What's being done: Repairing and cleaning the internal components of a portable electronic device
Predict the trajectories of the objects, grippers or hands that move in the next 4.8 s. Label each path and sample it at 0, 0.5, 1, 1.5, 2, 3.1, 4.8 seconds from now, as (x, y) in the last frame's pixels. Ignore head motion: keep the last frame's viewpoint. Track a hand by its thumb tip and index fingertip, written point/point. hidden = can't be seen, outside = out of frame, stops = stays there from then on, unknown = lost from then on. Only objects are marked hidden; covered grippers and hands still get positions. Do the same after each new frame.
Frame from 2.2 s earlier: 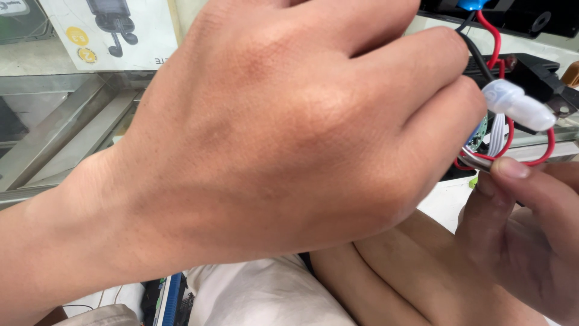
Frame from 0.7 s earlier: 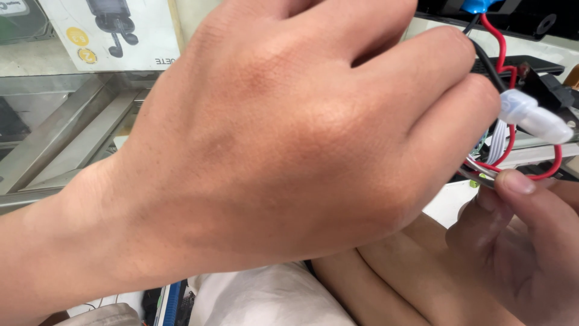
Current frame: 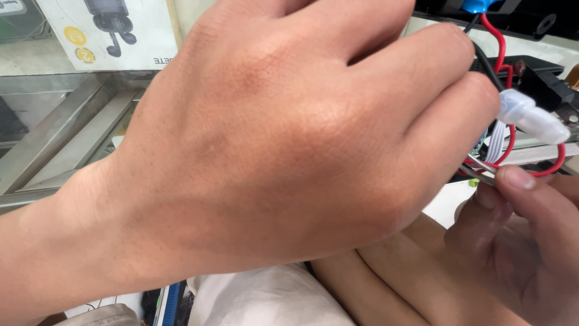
curved metal tweezers: (485, 173) (485, 166) (482, 161) (476, 163) hidden (471, 205) (506, 222)
right hand: (504, 172)/(510, 179) (498, 168)/(505, 145) (496, 170)/(536, 208) (511, 155)/(505, 161) unknown

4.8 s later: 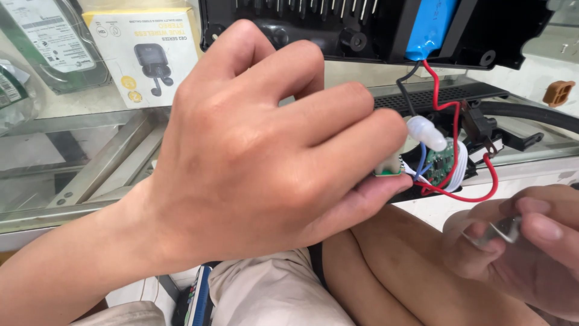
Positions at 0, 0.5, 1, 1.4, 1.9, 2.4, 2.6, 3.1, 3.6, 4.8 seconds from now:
curved metal tweezers: (502, 230) (503, 208) (455, 231) (372, 206) (364, 201) (362, 198) (363, 198) (363, 195) (388, 217) (351, 237)
black device housing with circuit board: (407, 149) (407, 149) (407, 149) (407, 149) (407, 149) (407, 149) (407, 149) (407, 149) (407, 149) (362, 145)
silver motor and pump assembly: hidden hidden (351, 180) (341, 182) (336, 182) (334, 181) (334, 181) (335, 180) (330, 177) hidden
right hand: (522, 224)/(513, 244) (521, 180)/(492, 184) (467, 213)/(487, 223) (365, 206)/(386, 194) (354, 204)/(376, 189) (349, 210)/(378, 185) (374, 200)/(376, 187) (413, 170)/(392, 177) (408, 222)/(402, 196) (384, 192)/(353, 166)

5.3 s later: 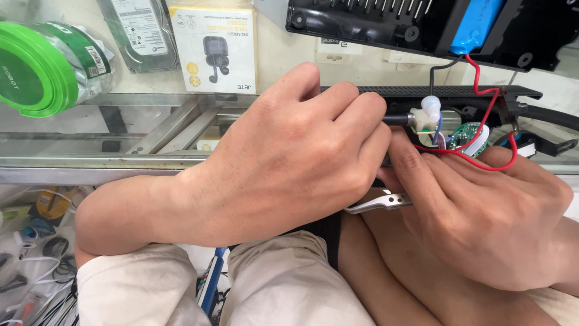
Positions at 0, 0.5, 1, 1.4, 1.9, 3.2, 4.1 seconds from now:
curved metal tweezers: (387, 202) (384, 200) (398, 202) (401, 200) (397, 190) (457, 222) (506, 220)
black device housing with circuit board: (403, 122) (407, 125) (408, 125) (407, 121) (395, 128) (394, 133) (454, 131)
silver motor and pump assembly: hidden hidden hidden hidden (355, 147) (369, 143) (419, 135)
left hand: (357, 116)/(337, 156) (364, 115)/(346, 152) (356, 111)/(341, 157) (358, 118)/(337, 160) (299, 130)/(288, 163) (319, 115)/(310, 151) (428, 158)/(423, 138)
right hand: (397, 154)/(404, 139) (416, 166)/(408, 178) (405, 162)/(399, 140) (404, 158)/(402, 141) (403, 159)/(402, 130) (447, 218)/(456, 174) (486, 210)/(516, 183)

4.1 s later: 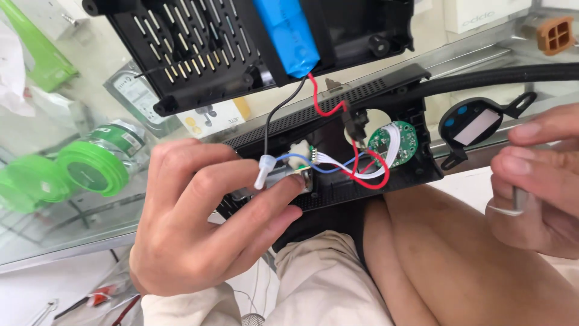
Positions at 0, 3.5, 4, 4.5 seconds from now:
curved metal tweezers: (518, 199) hidden (346, 240) (345, 252)
silver motor and pump assembly: (282, 179) (294, 199) (280, 203) (276, 205)
left hand: (296, 200)/(291, 179) (306, 212)/(286, 181) (291, 207)/(275, 181) (289, 216)/(273, 183)
right hand: (497, 188)/(516, 153) (442, 227)/(394, 211) (342, 255)/(304, 210) (340, 262)/(312, 208)

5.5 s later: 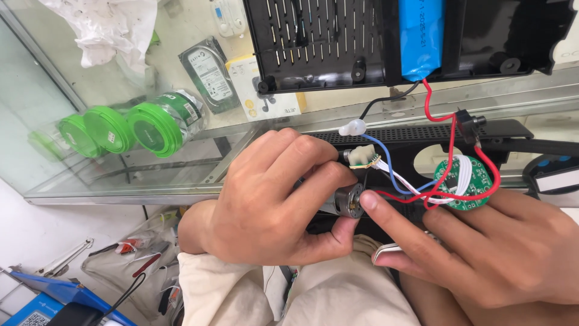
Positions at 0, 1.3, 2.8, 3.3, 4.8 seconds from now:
curved metal tweezers: (391, 248) (387, 246) (380, 250) (395, 258) (400, 230)
left hand: (354, 206)/(341, 181) (352, 210)/(334, 181) (345, 202)/(338, 180) (351, 213)/(339, 182) (345, 206)/(326, 188)
right hand: (372, 269)/(372, 202) (365, 259)/(369, 189) (372, 259)/(357, 208) (375, 269)/(381, 205) (404, 216)/(399, 204)

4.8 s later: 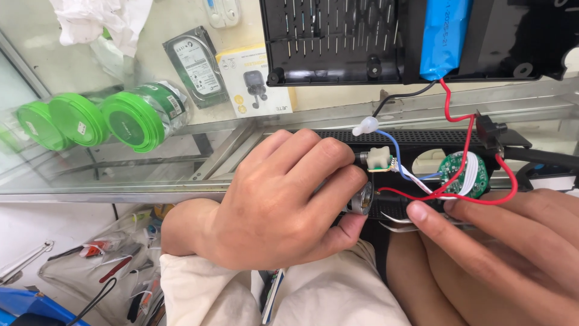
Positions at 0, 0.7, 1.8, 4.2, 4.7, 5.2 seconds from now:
curved metal tweezers: (412, 225) (386, 210) (404, 213) hidden hidden outside
black device housing with circuit board: (398, 177) (398, 177) (398, 177) (372, 193) (356, 224) (356, 224)
silver motor and pump assembly: (360, 198) (355, 198) (356, 198) hidden (316, 233) (316, 233)
crumpled white tissue: (104, 20) (104, 20) (104, 20) (104, 20) (104, 20) (82, 9)
left hand: (366, 201)/(343, 183) (339, 181)/(339, 183) (346, 185)/(331, 191) (337, 188)/(328, 210) (354, 273)/(283, 226) (74, 5)/(49, 10)
right hand: (414, 211)/(413, 200) (408, 204)/(392, 201) (438, 232)/(407, 214) unknown

